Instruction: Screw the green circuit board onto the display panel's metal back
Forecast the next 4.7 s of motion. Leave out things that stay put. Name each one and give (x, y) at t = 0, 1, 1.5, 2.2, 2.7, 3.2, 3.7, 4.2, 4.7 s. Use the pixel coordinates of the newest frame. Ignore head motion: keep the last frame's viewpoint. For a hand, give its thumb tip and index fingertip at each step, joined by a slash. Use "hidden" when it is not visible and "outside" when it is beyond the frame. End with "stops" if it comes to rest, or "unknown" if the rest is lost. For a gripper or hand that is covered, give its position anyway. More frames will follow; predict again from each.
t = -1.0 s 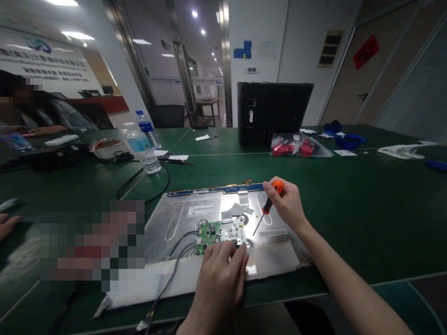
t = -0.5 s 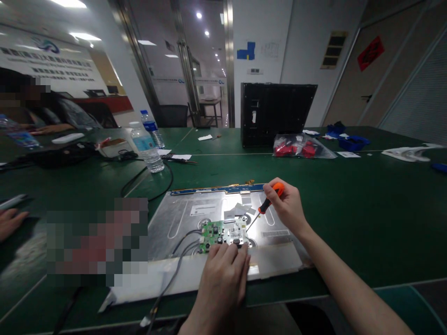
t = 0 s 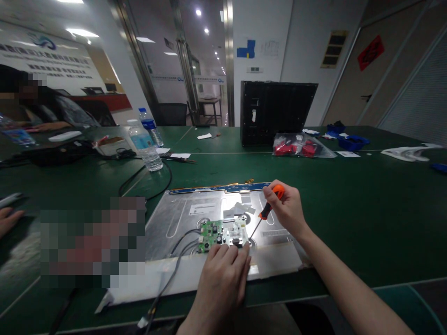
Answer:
orange and black screwdriver: (268, 207) (262, 213) (250, 207) (253, 213) stops
right hand: (262, 189)/(268, 202) (254, 197)/(258, 193) (242, 208)/(240, 199) (241, 213)/(240, 198) (241, 214)/(240, 200) (241, 213)/(243, 201) (238, 213)/(243, 200) (243, 210)/(244, 199) (246, 210)/(244, 199)

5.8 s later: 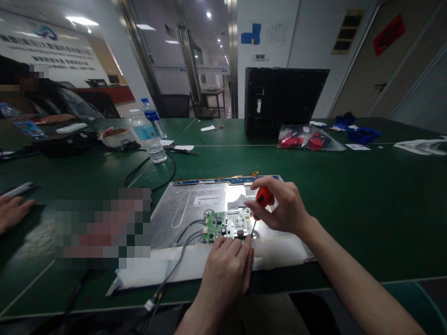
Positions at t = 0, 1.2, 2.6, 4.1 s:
right hand: (248, 203)/(251, 194) (257, 200)/(245, 190) (250, 205)/(246, 192) (247, 208)/(245, 192)

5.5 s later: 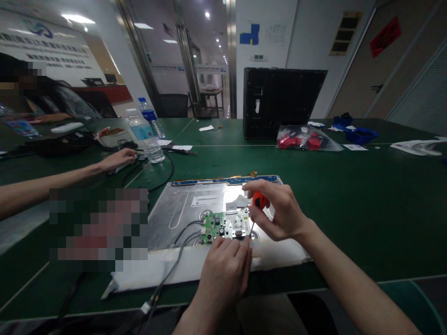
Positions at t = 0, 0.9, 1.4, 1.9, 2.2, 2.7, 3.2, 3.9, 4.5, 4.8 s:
right hand: (249, 209)/(243, 195) (239, 209)/(246, 195) (244, 203)/(247, 191) (242, 198)/(259, 198) (246, 210)/(255, 207) (246, 214)/(251, 202) (242, 216)/(248, 201) (242, 201)/(251, 200) (248, 207)/(243, 194) (239, 206)/(249, 198)

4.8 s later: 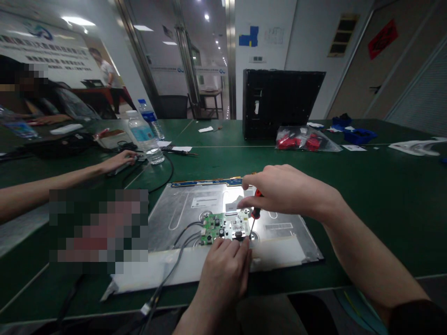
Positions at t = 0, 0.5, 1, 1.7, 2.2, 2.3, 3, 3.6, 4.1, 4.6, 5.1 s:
right hand: (239, 206)/(248, 198) (242, 213)/(245, 193) (249, 213)/(242, 191) (239, 207)/(248, 197) (240, 207)/(246, 195) (242, 203)/(246, 195) (248, 207)/(242, 192) (250, 211)/(242, 192) (253, 209)/(241, 190) (250, 208)/(242, 195) (238, 207)/(249, 201)

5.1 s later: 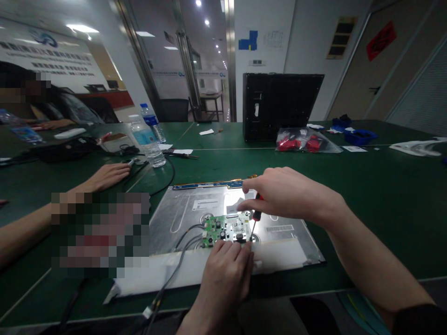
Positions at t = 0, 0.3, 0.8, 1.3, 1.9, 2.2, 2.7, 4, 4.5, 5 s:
orange and black screwdriver: (258, 209) (256, 206) (256, 205) (255, 206) (255, 206) (257, 206) (259, 204) (280, 195) (344, 239) (288, 252)
metal-backed display panel with green circuit board: (218, 226) (218, 226) (218, 226) (218, 226) (218, 226) (218, 226) (218, 226) (218, 226) (218, 226) (219, 235)
left hand: (249, 253)/(253, 248) (249, 253)/(253, 248) (248, 252)/(253, 246) (248, 254)/(253, 248) (246, 244)/(250, 240) (248, 240)/(252, 237) (249, 237)/(250, 240) (247, 241)/(252, 239) unknown
right hand: (239, 210)/(250, 203) (251, 212)/(240, 196) (251, 210)/(241, 195) (251, 213)/(240, 194) (258, 214)/(241, 203) (247, 218)/(241, 204) (249, 215)/(246, 201) (278, 200)/(269, 184) (324, 232)/(317, 228) (279, 246)/(277, 235)

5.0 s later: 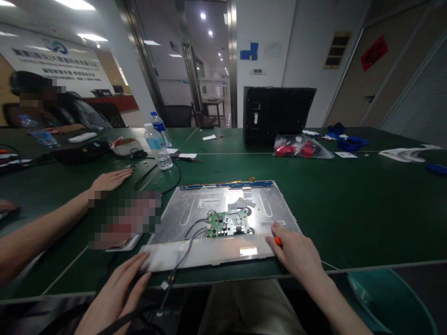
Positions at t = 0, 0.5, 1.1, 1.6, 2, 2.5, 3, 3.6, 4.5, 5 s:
orange and black screwdriver: (279, 243) (308, 244) (303, 204) (317, 204) (333, 192) (316, 193) (329, 193) (344, 201) (326, 198) hidden
metal-backed display panel with green circuit board: (223, 221) (246, 225) (277, 212) (295, 208) (307, 205) (320, 199) (329, 197) (334, 195) (360, 193) hidden
left hand: (142, 273)/(150, 254) (181, 260)/(187, 241) (224, 242)/(227, 225) (244, 237)/(245, 220) (261, 231)/(259, 215) (284, 224)/(277, 209) (298, 217)/(289, 204) (304, 216)/(295, 202) (304, 228)/(298, 216) (303, 229)/(298, 218)
right hand: (272, 237)/(271, 229) (299, 234)/(298, 234) (293, 200)/(296, 203) (314, 201)/(309, 202) (325, 188)/(328, 195) (305, 193)/(309, 199) (321, 194)/(317, 193) (331, 201)/(330, 203) (320, 196)/(327, 204) unknown

